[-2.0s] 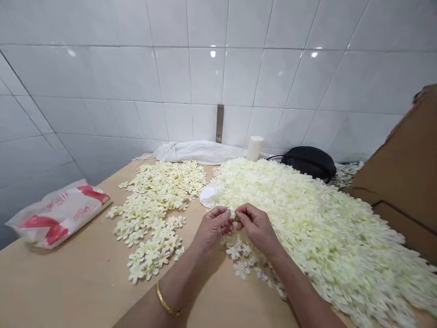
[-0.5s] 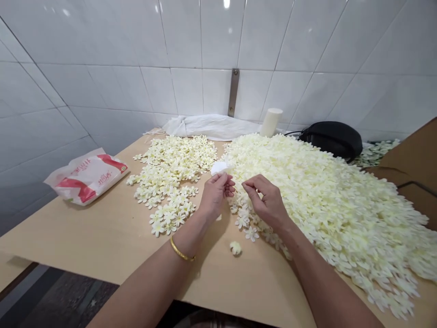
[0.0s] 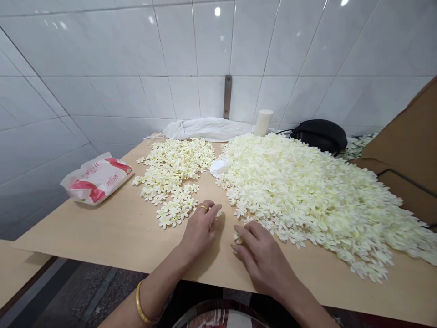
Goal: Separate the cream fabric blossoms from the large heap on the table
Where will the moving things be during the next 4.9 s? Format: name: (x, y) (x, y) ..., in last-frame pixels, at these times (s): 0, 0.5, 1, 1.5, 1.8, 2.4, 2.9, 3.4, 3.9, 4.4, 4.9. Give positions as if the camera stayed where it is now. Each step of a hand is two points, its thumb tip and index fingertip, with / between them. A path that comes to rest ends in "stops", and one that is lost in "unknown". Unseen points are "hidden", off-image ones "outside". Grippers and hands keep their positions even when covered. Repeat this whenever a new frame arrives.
cream fabric blossom: (238, 239) (249, 239) (246, 250) (250, 237) (250, 232) (244, 234) (248, 228) (242, 228) (249, 229) (252, 230) (246, 231)
left hand: (215, 222)/(224, 213) (246, 226)/(245, 220) (248, 248)/(245, 246) (239, 232)/(234, 230) (245, 250)/(254, 237) (242, 233)/(242, 238) (241, 214)/(231, 225) (244, 221)/(238, 230) (253, 235)/(247, 240) (253, 229)/(246, 234) (237, 229)/(239, 233)
right hand: (241, 244)/(234, 234) (251, 244)/(251, 238) (251, 248)/(246, 244) (251, 237)/(258, 248) (248, 228)/(260, 245) (245, 225)/(251, 243) (250, 226)/(254, 241) (247, 231)/(256, 246) (252, 225)/(253, 237) (253, 226)/(260, 240) (276, 219)/(272, 217)

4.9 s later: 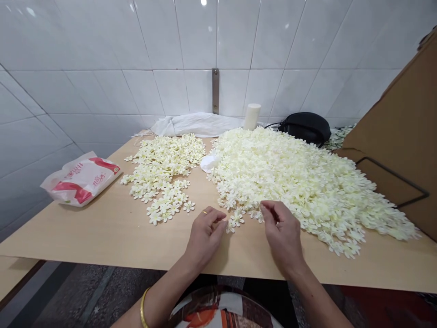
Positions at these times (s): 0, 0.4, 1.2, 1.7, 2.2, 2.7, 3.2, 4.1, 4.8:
cream fabric blossom: (234, 221) (226, 223) (235, 220) (225, 233) (232, 224) (235, 223) (234, 220) stops
left hand: (226, 220)/(227, 223) (219, 221)/(223, 218) (231, 235)/(238, 239) (215, 232)/(219, 238) (231, 225)/(228, 232) (236, 227)/(234, 234) (233, 222)/(230, 230) (238, 224)/(233, 224) (233, 225)/(229, 226)
right hand: (262, 208)/(259, 207) (233, 231)/(228, 228) (256, 219)/(249, 219) (232, 235)/(229, 240) (234, 229)/(230, 213) (239, 217)/(244, 234) (238, 209)/(240, 229) (238, 216)/(241, 229) (252, 213)/(248, 204)

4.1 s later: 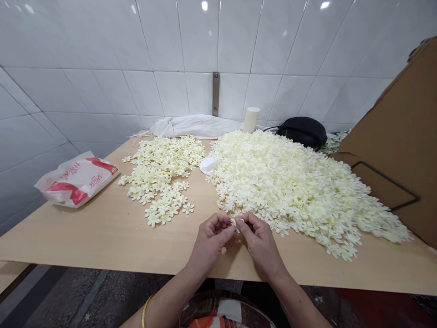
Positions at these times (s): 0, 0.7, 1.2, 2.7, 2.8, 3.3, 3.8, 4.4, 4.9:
cream fabric blossom: (234, 223) (233, 222) (235, 222) (234, 225) (234, 224) (235, 230) (237, 229) (253, 210) hidden
left hand: (238, 227)/(233, 227) (233, 227)/(229, 229) (239, 229)/(233, 229) (233, 228)/(228, 231) (234, 230)/(229, 233) (235, 230)/(229, 232) (237, 229)/(230, 227) (235, 233)/(230, 234) (200, 233)/(202, 242)
right hand: (238, 219)/(240, 232) (252, 215)/(247, 206) (237, 217)/(245, 236) (249, 219)/(243, 209) (236, 226)/(232, 224) (235, 224)/(238, 237) (240, 221)/(243, 237) (256, 211)/(250, 209) (204, 211)/(198, 209)

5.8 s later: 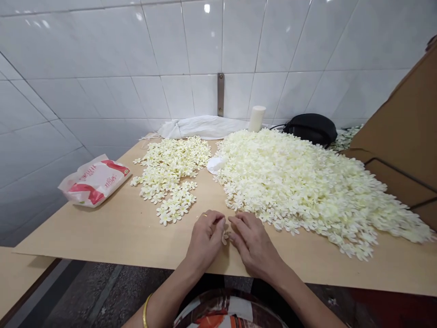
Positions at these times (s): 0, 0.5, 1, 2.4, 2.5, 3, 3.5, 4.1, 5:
cream fabric blossom: (226, 231) (236, 222) (240, 227) (247, 237) (246, 224) (246, 209) (242, 212) (247, 220) (243, 213)
left hand: (223, 220)/(225, 224) (236, 221)/(236, 229) (242, 226)/(239, 230) (249, 237)/(241, 238) (242, 228)/(240, 234) (247, 215)/(248, 218) (244, 214)/(239, 208) (248, 221)/(239, 222) (242, 211)/(241, 214)
right hand: (233, 234)/(226, 225) (241, 230)/(236, 225) (244, 227)/(241, 227) (247, 238)/(249, 236) (247, 227)/(247, 229) (254, 215)/(250, 213) (245, 215)/(245, 221) (248, 224)/(250, 227) (248, 218)/(239, 217)

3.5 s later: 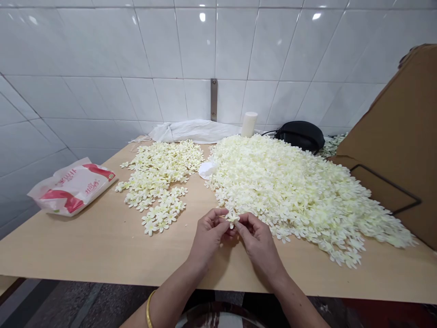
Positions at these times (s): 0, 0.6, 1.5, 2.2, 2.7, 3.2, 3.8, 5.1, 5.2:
cream fabric blossom: (232, 219) (237, 228) (234, 220) (237, 221) (236, 229) (239, 225) (231, 227) (214, 185) (213, 183)
left hand: (234, 222)/(230, 215) (238, 229)/(230, 230) (232, 218)/(231, 221) (240, 230)/(230, 224) (237, 228)/(236, 227) (224, 209)/(233, 222) (233, 203)/(235, 216) (214, 184)/(207, 180) (214, 185)/(208, 179)
right hand: (236, 222)/(236, 229) (238, 232)/(241, 235) (239, 226)/(229, 224) (244, 228)/(239, 230) (237, 238)/(236, 216) (241, 230)/(234, 223) (232, 228)/(240, 245) (223, 174)/(218, 181) (219, 180)/(215, 184)

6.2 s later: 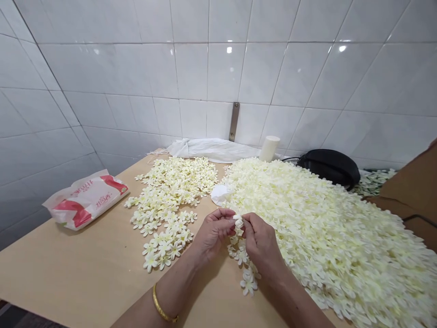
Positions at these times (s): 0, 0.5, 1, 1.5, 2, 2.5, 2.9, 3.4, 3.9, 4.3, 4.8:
cream fabric blossom: (238, 222) (237, 223) (239, 222) (239, 222) (236, 226) (239, 221) (236, 227) (243, 223) (238, 224) (242, 221) (248, 219)
left hand: (238, 223)/(233, 216) (236, 225)/(231, 220) (240, 226)/(234, 220) (236, 219)/(237, 223) (230, 222)/(232, 231) (237, 226)/(234, 232) (232, 213)/(232, 227) (244, 223)/(238, 230) (241, 227)/(238, 232) (242, 221)/(237, 230) (239, 219)/(239, 229)
right hand: (247, 222)/(241, 228) (241, 220)/(239, 229) (244, 220)/(239, 227) (246, 215)/(243, 221) (239, 218)/(240, 218) (239, 219)/(238, 223) (241, 221)/(242, 229) (245, 221)/(246, 228) (236, 221)/(236, 225) (237, 221)/(239, 231) (245, 214)/(247, 228)

